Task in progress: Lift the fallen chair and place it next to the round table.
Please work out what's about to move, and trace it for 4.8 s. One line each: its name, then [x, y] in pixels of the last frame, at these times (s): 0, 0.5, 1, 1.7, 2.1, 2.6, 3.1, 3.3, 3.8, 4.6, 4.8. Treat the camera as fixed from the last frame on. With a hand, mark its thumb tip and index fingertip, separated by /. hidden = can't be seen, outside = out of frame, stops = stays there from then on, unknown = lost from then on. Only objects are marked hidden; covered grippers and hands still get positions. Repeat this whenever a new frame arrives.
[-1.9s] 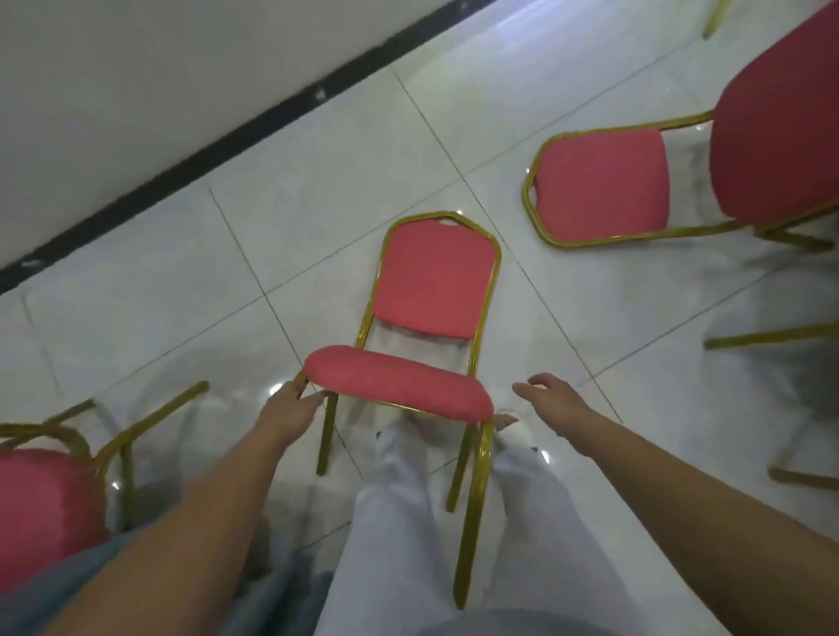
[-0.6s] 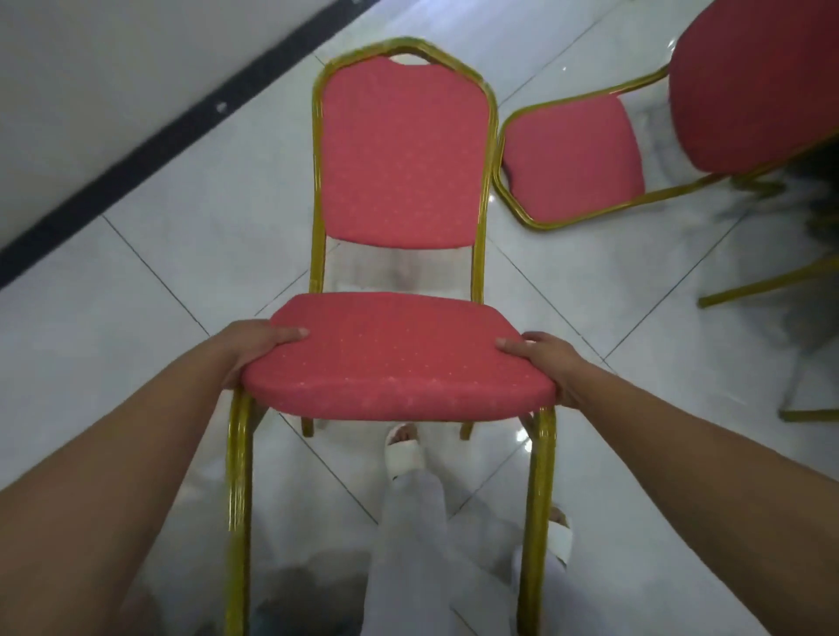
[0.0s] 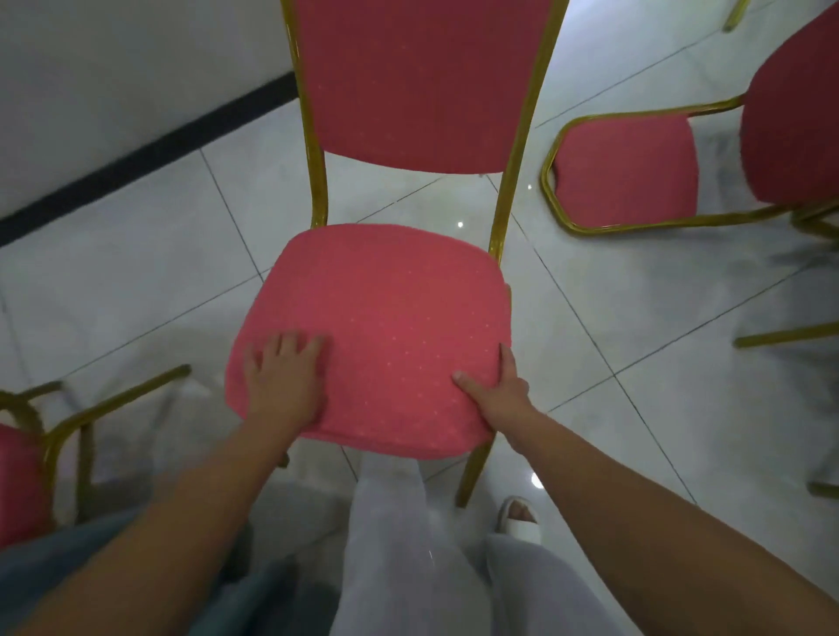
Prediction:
red chair with gold frame: [393, 249] [532, 496] [532, 496] [532, 496] [287, 337] [281, 530] outside outside outside outside outside
left hand: [314, 370]/[319, 332] [454, 463]/[411, 409] outside [105, 132]/outside [377, 87]/[165, 164] [440, 426]/[299, 455] outside outside outside outside outside
right hand: [449, 371]/[500, 341] [723, 504]/[723, 426] outside outside [171, 14]/[67, 209] [145, 366]/[116, 330] outside outside outside outside outside

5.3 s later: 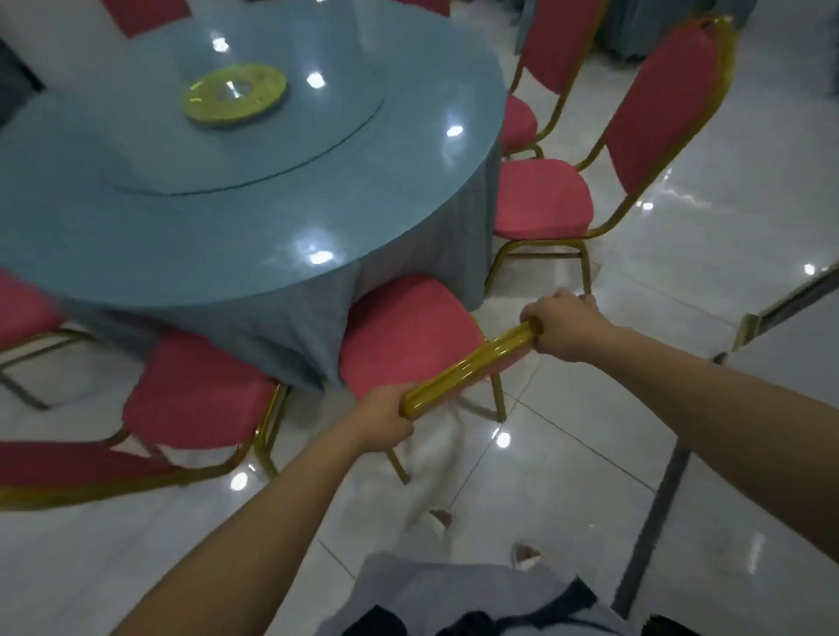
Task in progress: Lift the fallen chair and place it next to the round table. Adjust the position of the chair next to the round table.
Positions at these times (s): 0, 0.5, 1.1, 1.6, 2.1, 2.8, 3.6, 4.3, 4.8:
red chair with gold frame: [433, 354] [443, 478] [410, 414] [399, 373] [545, 239] stops
red chair with gold frame: [596, 177] [596, 177] [596, 177] [596, 177] [596, 177] [596, 177] [597, 160] [594, 175] [576, 230]
left hand: [409, 426]/[428, 409] outside/[427, 602] [322, 536]/[354, 504] [386, 466]/[383, 432] [531, 310]/[538, 297] [716, 137]/[713, 122] [758, 30]/[704, 45] [737, 98]/[721, 81] [726, 174]/[702, 157]
right hand: [532, 342]/[520, 329] [617, 543]/[570, 527] [531, 444]/[521, 437] [514, 374]/[496, 363] [606, 299]/[595, 288] [811, 107]/[803, 93] outside [724, 53]/[697, 50] [716, 109]/[711, 113]

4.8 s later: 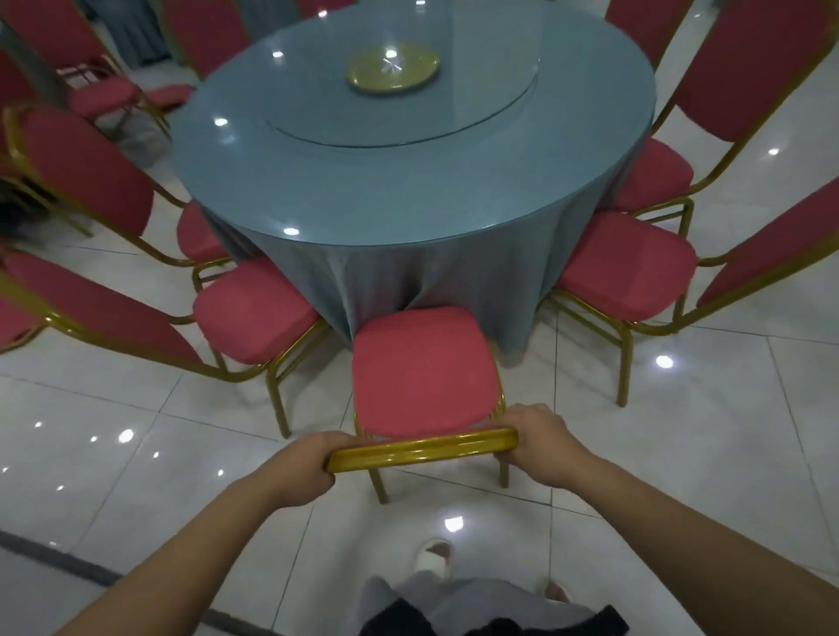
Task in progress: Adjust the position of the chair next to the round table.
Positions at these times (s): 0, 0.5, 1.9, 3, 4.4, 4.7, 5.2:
red chair with gold frame: [426, 400] [399, 368] [598, 232] stops
red chair with gold frame: [675, 275] [675, 275] [675, 275] [696, 240] [638, 270] [643, 253] [643, 253]
left hand: [327, 472]/[372, 442] [295, 408]/[319, 401] outside outside [792, 251]/[798, 247] outside outside
right hand: [493, 448]/[485, 443] [446, 407]/[446, 408] outside outside outside outside outside

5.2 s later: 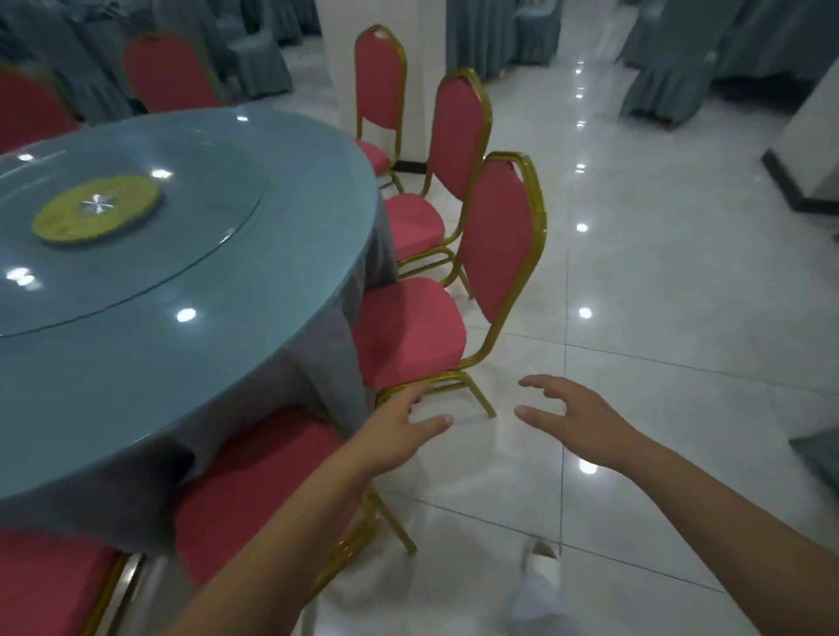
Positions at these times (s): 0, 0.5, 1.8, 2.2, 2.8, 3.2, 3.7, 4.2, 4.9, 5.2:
red chair with gold frame: [452, 302] [452, 302] [464, 305] [463, 310] [426, 311] [432, 301] stops
left hand: [454, 416]/[436, 384] [572, 300]/[531, 272] [571, 247]/[564, 237] [558, 271]/[543, 261] [497, 276]/[502, 261] [528, 199]/[489, 205] [543, 138]/[513, 130] [523, 105]/[494, 97] [489, 96]/[467, 100] [483, 108]/[474, 108]
right hand: [515, 405]/[515, 380] [647, 273]/[639, 258] [558, 211]/[555, 210] [550, 212]/[552, 211] [506, 215]/[509, 214] [529, 187]/[499, 191] [558, 104]/[545, 105] [542, 73]/[530, 73] [468, 76]/[451, 78] [461, 81]/[464, 76]

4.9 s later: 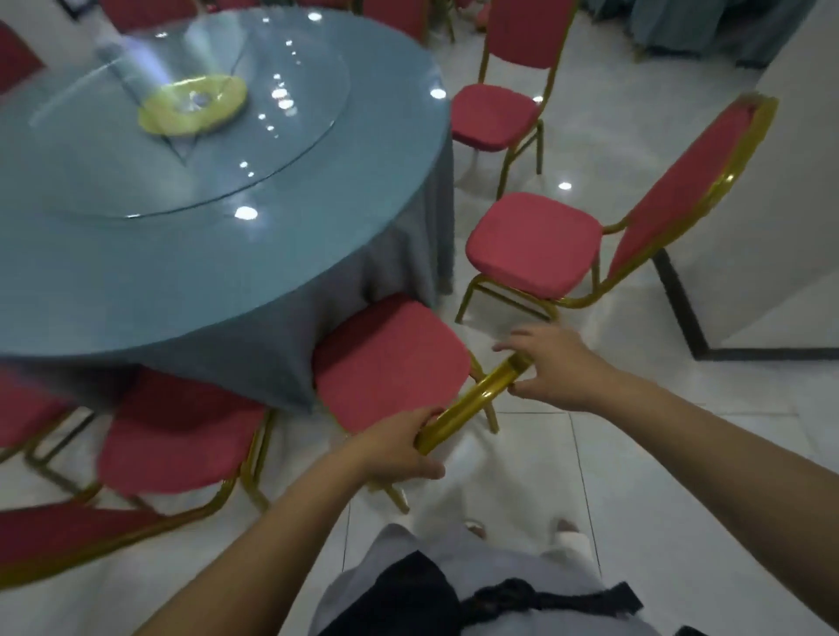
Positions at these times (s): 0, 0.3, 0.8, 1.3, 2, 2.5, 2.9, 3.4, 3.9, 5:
red chair with gold frame: [413, 380] [410, 378] [419, 362] [419, 347] [448, 326] stops
red chair with gold frame: [583, 236] [583, 236] [583, 236] [583, 236] [583, 236] [578, 226] [576, 241] [507, 232] [478, 226] [481, 296]
left hand: [445, 469]/[450, 410] [423, 459]/[421, 435] [439, 411]/[435, 412] [496, 382]/[461, 375] [769, 212]/[723, 167] [734, 203]/[702, 166] [713, 200]/[711, 156] [638, 167]/[630, 156] [625, 123]/[604, 126] outside
right hand: [504, 387]/[491, 347] [511, 374]/[522, 374] [532, 319]/[531, 319] [544, 321]/[516, 284] outside/[834, 152] [785, 141]/[777, 80] [737, 127]/[723, 131] [649, 89]/[643, 97] [618, 76]/[593, 76] outside

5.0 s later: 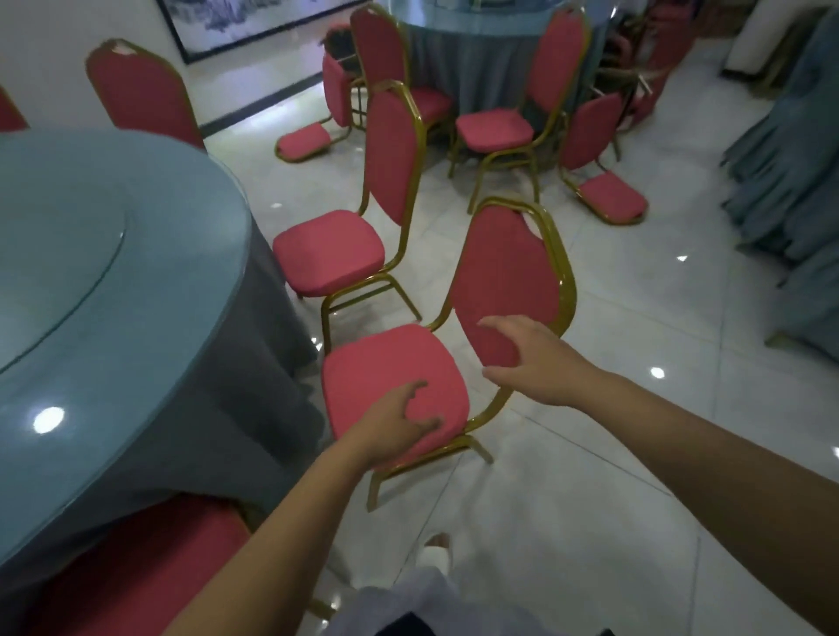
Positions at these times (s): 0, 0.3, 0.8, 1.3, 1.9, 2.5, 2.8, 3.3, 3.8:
red chair with gold frame: [439, 354] [439, 354] [439, 354] [447, 348] [414, 351] [340, 348] stops
left hand: [442, 416]/[428, 377] [467, 325]/[465, 294] [495, 272]/[465, 273] [588, 288]/[541, 267] [523, 328]/[506, 310] [412, 298]/[389, 298] [424, 286]/[388, 292] [461, 171]/[432, 158] [453, 132]/[419, 128]
right hand: [481, 368]/[479, 317] [491, 275]/[486, 239] [479, 237]/[455, 235] [532, 209]/[519, 229] [509, 250]/[505, 235] [409, 244]/[407, 232] [425, 238]/[391, 230] [456, 151]/[434, 139] [455, 101]/[434, 85]

